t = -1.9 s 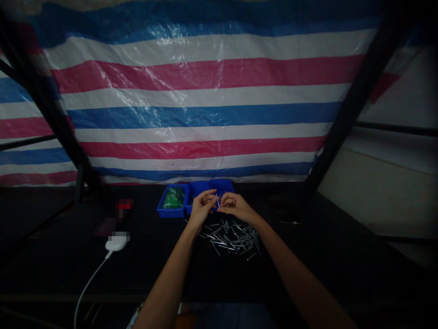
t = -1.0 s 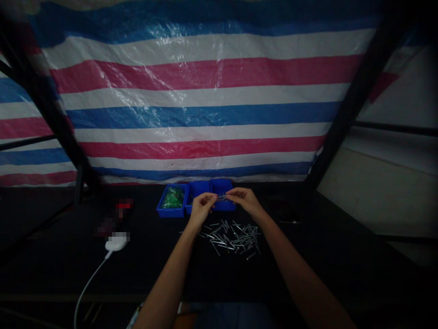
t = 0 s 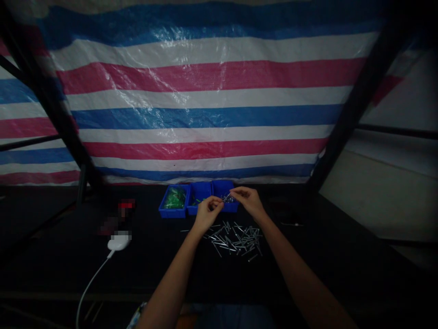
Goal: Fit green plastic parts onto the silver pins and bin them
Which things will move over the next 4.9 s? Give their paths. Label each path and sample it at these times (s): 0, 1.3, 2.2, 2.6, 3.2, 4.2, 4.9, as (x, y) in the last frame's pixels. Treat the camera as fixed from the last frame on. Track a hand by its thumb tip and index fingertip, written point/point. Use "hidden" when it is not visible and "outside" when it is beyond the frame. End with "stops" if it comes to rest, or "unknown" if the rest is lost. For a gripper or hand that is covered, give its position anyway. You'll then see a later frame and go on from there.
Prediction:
left hand: (224, 205)/(223, 203) (234, 224)/(232, 223) (233, 224)/(232, 223) (232, 223)/(231, 222) (232, 224)/(231, 223) (232, 224)/(232, 223) (227, 215)/(227, 216)
right hand: (232, 194)/(231, 193) (230, 195)/(229, 195) (232, 190)/(231, 191) (231, 191)/(230, 191) (227, 195)/(226, 196) (231, 196)/(231, 196) (246, 228)/(241, 227)

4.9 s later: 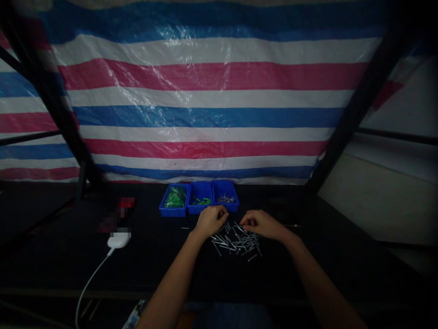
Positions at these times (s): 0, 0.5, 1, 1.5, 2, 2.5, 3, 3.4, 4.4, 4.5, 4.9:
left hand: (227, 215)/(227, 216) (228, 216)/(228, 217) (225, 203)/(225, 204) (228, 205)/(227, 207) (223, 202)/(222, 203) (218, 197)/(216, 198) (220, 197)/(219, 199) (232, 206)/(233, 210) (230, 216)/(231, 219) stops
right hand: (246, 228)/(241, 227) (242, 231)/(242, 232) (228, 192)/(228, 194) (228, 195)/(227, 196) (234, 194)/(233, 198) (227, 199)/(224, 205) (225, 199)/(224, 203) (228, 197)/(224, 197) (236, 193)/(235, 194) (235, 193)/(233, 194) (230, 197)/(229, 198)

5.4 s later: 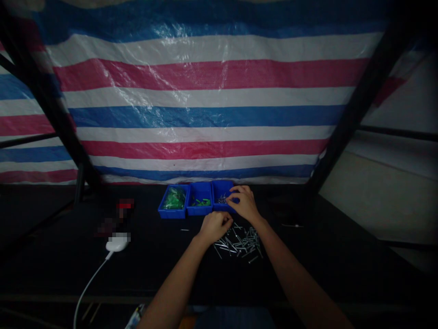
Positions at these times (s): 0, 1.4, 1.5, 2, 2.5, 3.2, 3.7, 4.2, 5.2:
left hand: (231, 221)/(232, 223) (230, 220)/(231, 221) (229, 216)/(230, 217) (228, 224)/(231, 221) (234, 247)/(235, 243) (227, 205)/(226, 206) (226, 204)/(226, 204) (221, 199)/(221, 201) (221, 199)/(221, 202)
right hand: (228, 199)/(228, 201) (233, 195)/(230, 195) (237, 193)/(234, 193) (240, 196)/(236, 194) (241, 196)/(236, 195) (232, 201)/(228, 198) (232, 198)/(228, 195) (232, 201)/(228, 200) (222, 211)/(225, 205)

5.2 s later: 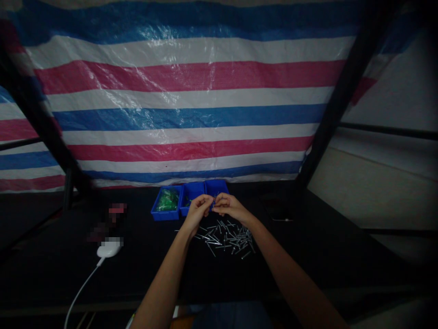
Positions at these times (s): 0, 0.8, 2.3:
left hand: (213, 199)/(213, 202) (221, 205)/(220, 207) (225, 217)/(226, 219)
right hand: (214, 210)/(217, 204) (228, 191)/(223, 186) (225, 196)/(223, 196)

